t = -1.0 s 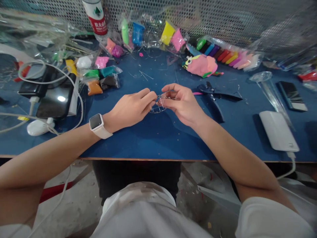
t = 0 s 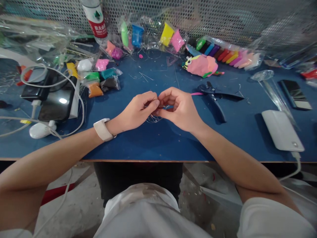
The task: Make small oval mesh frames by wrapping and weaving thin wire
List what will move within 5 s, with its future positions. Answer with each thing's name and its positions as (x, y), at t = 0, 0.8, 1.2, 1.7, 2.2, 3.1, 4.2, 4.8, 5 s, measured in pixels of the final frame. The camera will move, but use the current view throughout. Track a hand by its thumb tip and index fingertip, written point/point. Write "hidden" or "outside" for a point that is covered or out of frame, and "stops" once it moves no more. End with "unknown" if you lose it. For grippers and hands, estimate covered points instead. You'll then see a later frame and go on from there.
left hand: (157, 101)/(151, 111) (158, 102)/(152, 112) (158, 102)/(154, 111) (157, 102)/(153, 112) (158, 102)/(154, 111) (160, 104)/(156, 113) (157, 102)/(154, 110) (155, 104)/(158, 108) (154, 103)/(157, 107)
right hand: (150, 114)/(159, 103) (154, 112)/(158, 99) (155, 112)/(158, 99) (159, 112)/(160, 107) (160, 111)/(160, 112) (164, 107)/(163, 114) (161, 103)/(157, 104) (159, 106)/(156, 107) (155, 106)/(155, 106)

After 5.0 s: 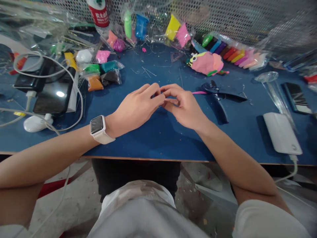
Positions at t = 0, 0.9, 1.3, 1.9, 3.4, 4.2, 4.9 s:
small oval wire mesh frame: hidden hidden hidden (160, 110) (160, 104) (159, 95) (162, 102)
left hand: (157, 100)/(160, 104) (158, 102)/(160, 107) (158, 101)/(159, 107) (157, 100)/(158, 106) (160, 96)/(161, 104) (161, 96)/(160, 107) (161, 98)/(157, 110)
right hand: (158, 103)/(158, 104) (157, 106)/(158, 105) (157, 105)/(156, 104) (161, 100)/(161, 103) (159, 95)/(163, 100) (167, 101)/(162, 101) (167, 97)/(165, 101)

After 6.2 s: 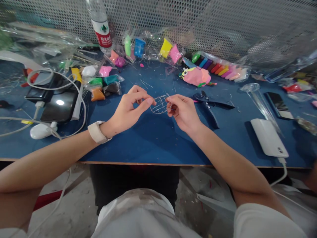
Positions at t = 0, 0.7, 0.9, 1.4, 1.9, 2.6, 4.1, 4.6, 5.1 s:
small oval wire mesh frame: (160, 104) (158, 107) (158, 107) (156, 109) (157, 111) (155, 112) (153, 110) (157, 108) (157, 107)
left hand: (155, 99)/(153, 106) (157, 103)/(158, 107) (158, 104)/(160, 106) (157, 102)/(157, 106) (154, 103)/(155, 110) (149, 104)/(149, 114) (151, 100)/(153, 108) (156, 102)/(157, 109) (157, 103)/(157, 110)
right hand: (165, 98)/(167, 101) (162, 101)/(167, 106) (162, 100)/(167, 105) (159, 103)/(161, 101) (158, 106)/(157, 104) (158, 105)/(159, 105) (159, 102)/(163, 97) (161, 99)/(161, 97) (164, 99)/(156, 95)

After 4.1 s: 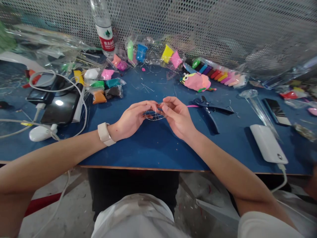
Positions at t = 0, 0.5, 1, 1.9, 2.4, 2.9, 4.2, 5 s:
small oval wire mesh frame: (155, 114) (159, 112) (159, 111) (157, 105) (158, 105) (160, 112) (157, 119) (158, 125)
left hand: (153, 105)/(155, 112) (158, 106)/(158, 113) (159, 108)/(159, 114) (159, 106)/(160, 112) (156, 111)/(156, 109) (159, 119)/(158, 120) (158, 117)/(161, 117) (159, 119)/(161, 120)
right hand: (161, 107)/(164, 102) (163, 104)/(162, 101) (166, 104)/(158, 99) (152, 119)/(157, 117) (157, 113)/(162, 115) (158, 117)/(162, 120) (156, 123)/(160, 120) (156, 127)/(161, 123)

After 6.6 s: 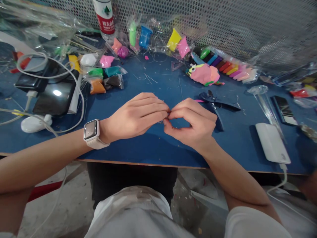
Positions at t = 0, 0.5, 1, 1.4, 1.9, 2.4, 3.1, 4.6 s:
left hand: (161, 119)/(168, 120) (164, 120)/(166, 123) (159, 115)/(166, 114) (159, 118)/(165, 118) (161, 121)/(165, 121) (157, 115)/(168, 119) (156, 113)/(159, 115) (156, 116)/(155, 114)
right hand: (164, 118)/(166, 123) (170, 116)/(169, 126) (162, 114)/(164, 115) (160, 121)/(162, 114) (161, 124)/(163, 122) (158, 117)/(164, 114) (159, 119)/(164, 115) (157, 114)/(159, 112)

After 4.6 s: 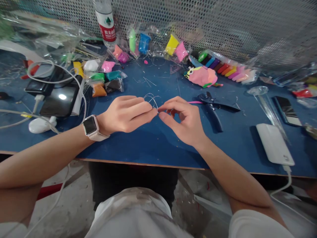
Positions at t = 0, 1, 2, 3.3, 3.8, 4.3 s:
small oval wire mesh frame: (151, 102) (150, 101) (154, 100) (152, 103) (155, 111) (155, 111)
left hand: (153, 116)/(153, 115) (156, 114)/(150, 117) (158, 112)/(158, 111) (159, 116)/(157, 116) (157, 122)/(154, 122) (158, 119)/(151, 124)
right hand: (154, 114)/(156, 113) (160, 115)/(159, 117) (159, 113)/(160, 108) (159, 115)/(161, 116) (158, 131)/(160, 125) (156, 128)/(160, 126)

